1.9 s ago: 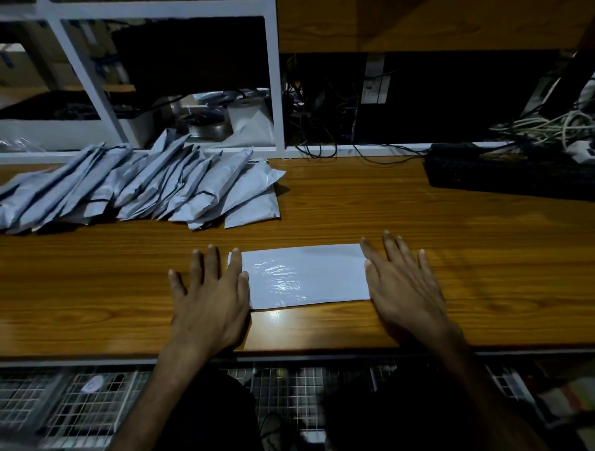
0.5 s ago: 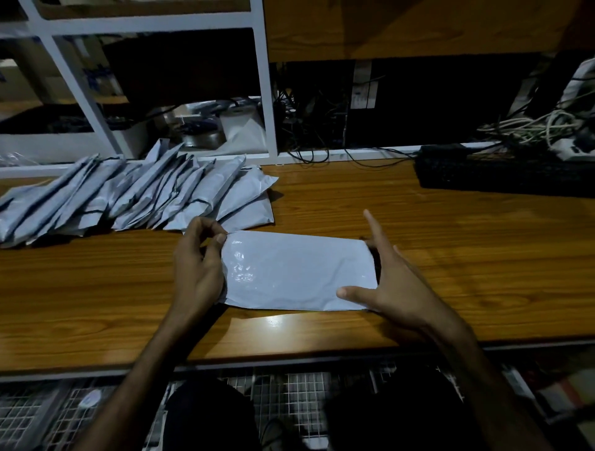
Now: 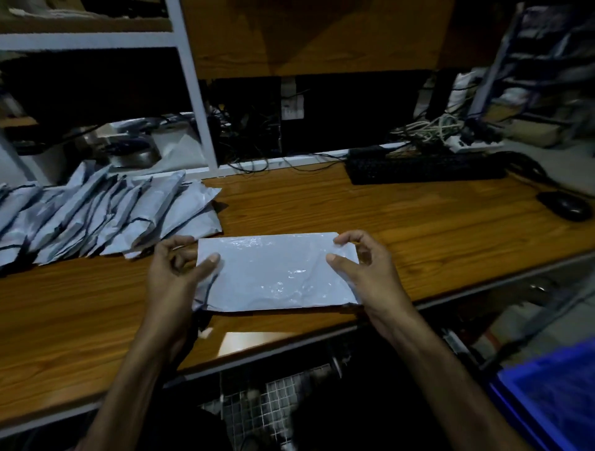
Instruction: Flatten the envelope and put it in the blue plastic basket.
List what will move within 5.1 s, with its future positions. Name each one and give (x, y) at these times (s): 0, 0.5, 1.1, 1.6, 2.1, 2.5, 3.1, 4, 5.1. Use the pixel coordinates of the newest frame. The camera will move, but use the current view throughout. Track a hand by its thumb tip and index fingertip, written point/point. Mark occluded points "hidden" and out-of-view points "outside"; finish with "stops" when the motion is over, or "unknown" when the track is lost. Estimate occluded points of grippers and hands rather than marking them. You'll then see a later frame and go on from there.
white plastic envelope: (277, 272) (450, 318) outside outside outside outside outside outside hidden
left hand: (215, 257)/(198, 240) (383, 293)/(384, 276) outside outside outside outside outside outside (196, 246)/(189, 231)
right hand: (328, 255)/(336, 246) (526, 347)/(521, 313) outside outside outside outside outside outside (225, 215)/(217, 205)

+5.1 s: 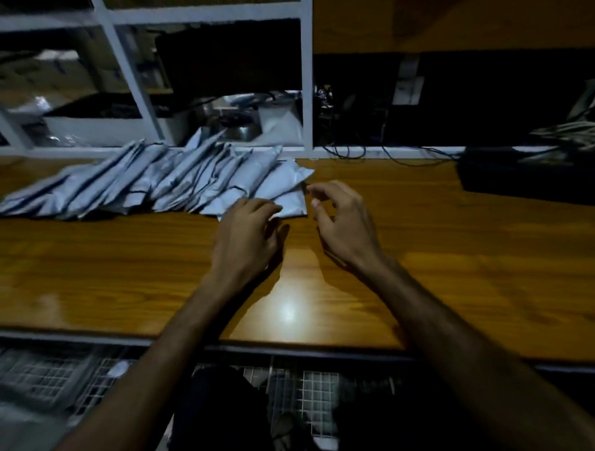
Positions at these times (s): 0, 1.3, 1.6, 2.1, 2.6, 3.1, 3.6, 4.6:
white plastic envelope: (282, 181) (273, 177) (312, 215) (331, 259) (334, 264) stops
left hand: (282, 224)/(278, 208) (255, 191)/(247, 185) (295, 241)/(287, 218) (302, 291)/(305, 268) (332, 241)/(331, 229) (332, 256)/(331, 230) (334, 254)/(330, 231) (333, 255)/(324, 231)
right hand: (316, 199)/(310, 187) (306, 179)/(299, 161) (355, 223)/(349, 201) (374, 289)/(373, 261) (337, 237)/(336, 216) (339, 260)/(339, 236) (339, 250)/(337, 233) (339, 251)/(338, 235)

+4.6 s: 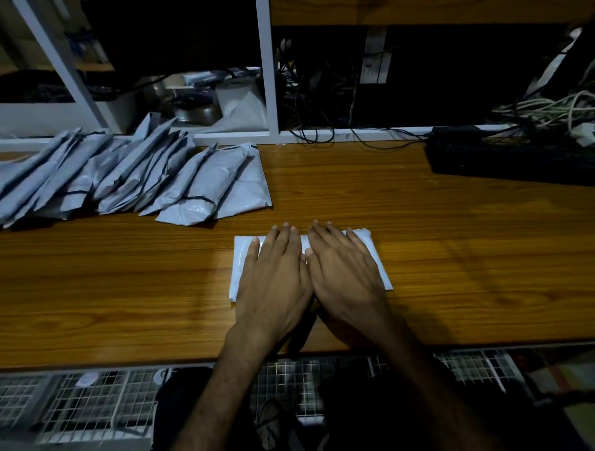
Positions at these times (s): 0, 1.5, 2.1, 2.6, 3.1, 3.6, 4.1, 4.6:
left hand: (304, 254)/(294, 225) (298, 254)/(257, 222) (248, 266)/(236, 228) (224, 282)/(218, 239) (307, 253)/(303, 228) (304, 264)/(294, 232) (282, 275)/(275, 238) (261, 278)/(260, 240)
right hand: (311, 250)/(310, 228) (332, 243)/(338, 221) (367, 246)/(364, 222) (387, 244)/(383, 225) (316, 253)/(309, 231) (324, 255)/(320, 236) (343, 256)/(333, 231) (355, 255)/(348, 226)

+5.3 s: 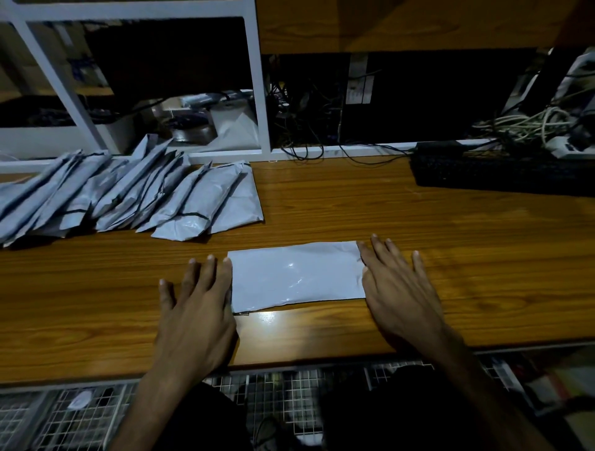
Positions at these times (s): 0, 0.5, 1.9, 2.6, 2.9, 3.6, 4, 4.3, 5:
white plastic envelope: (297, 275) (295, 274) (295, 273) (294, 273) (295, 273) (302, 272) (305, 270) (343, 288) outside
left hand: (226, 299)/(225, 258) (262, 271)/(262, 246) (268, 266)/(260, 238) (245, 269)/(238, 237) (231, 274)/(222, 243) (268, 274)/(248, 231) (262, 275)/(257, 236) (290, 280)/(291, 251) outside
right hand: (369, 268)/(362, 238) (326, 249)/(321, 234) (329, 264)/(327, 239) (351, 262)/(350, 239) (365, 268)/(360, 241) (329, 280)/(337, 216) (344, 279)/(347, 227) (390, 305)/(400, 280) outside

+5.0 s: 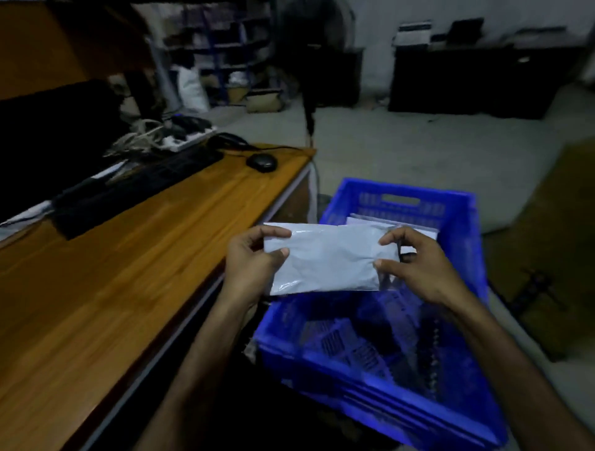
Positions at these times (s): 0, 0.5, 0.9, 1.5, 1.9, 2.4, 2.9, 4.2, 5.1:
white plastic envelope: (327, 259) (382, 232) (386, 241) (386, 242) (386, 240) (387, 240) (386, 239) hidden hidden
left hand: (285, 256)/(289, 241) (347, 224)/(360, 216) (348, 238)/(365, 232) (354, 248)/(356, 221) (358, 257)/(365, 230) (361, 269)/(369, 246) (363, 274)/(366, 258) outside outside
right hand: (376, 264)/(382, 249) (409, 247)/(420, 226) (407, 256)/(410, 239) (383, 281)/(392, 251) (380, 279)/(391, 248) (383, 278)/(398, 248) (386, 280)/(399, 250) outside outside

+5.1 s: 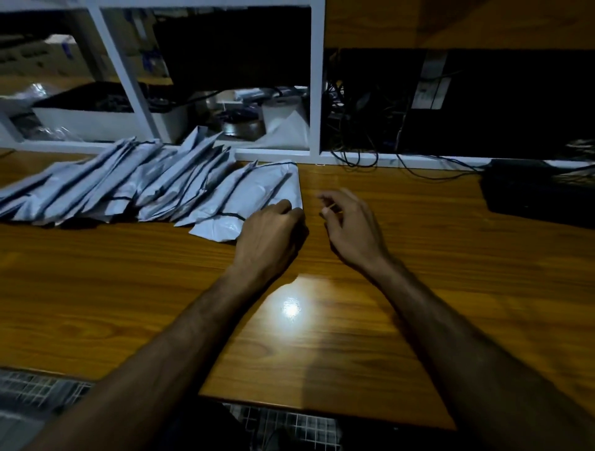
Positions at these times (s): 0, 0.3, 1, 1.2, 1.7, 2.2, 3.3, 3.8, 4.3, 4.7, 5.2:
white envelope with black stripe: (287, 192) (309, 192) (322, 243) (327, 267) (323, 318) (326, 310) stops
left hand: (305, 226)/(298, 223) (292, 228)/(296, 226) (264, 261)/(273, 256) (258, 295)/(266, 286) (206, 344)/(230, 319) (321, 288)/(327, 256) (324, 302)/(319, 271) (318, 299)/(306, 267) (316, 300)/(293, 265) (308, 296)/(273, 263) (267, 294)/(257, 258)
right hand: (326, 206)/(317, 192) (336, 209)/(334, 181) (361, 254)/(359, 237) (361, 282)/(359, 266) (346, 336)/(347, 317) (329, 289)/(328, 255) (337, 303)/(337, 279) (333, 303)/(344, 276) (333, 301)/(362, 277) (331, 302)/(375, 271) (371, 302)/(396, 268)

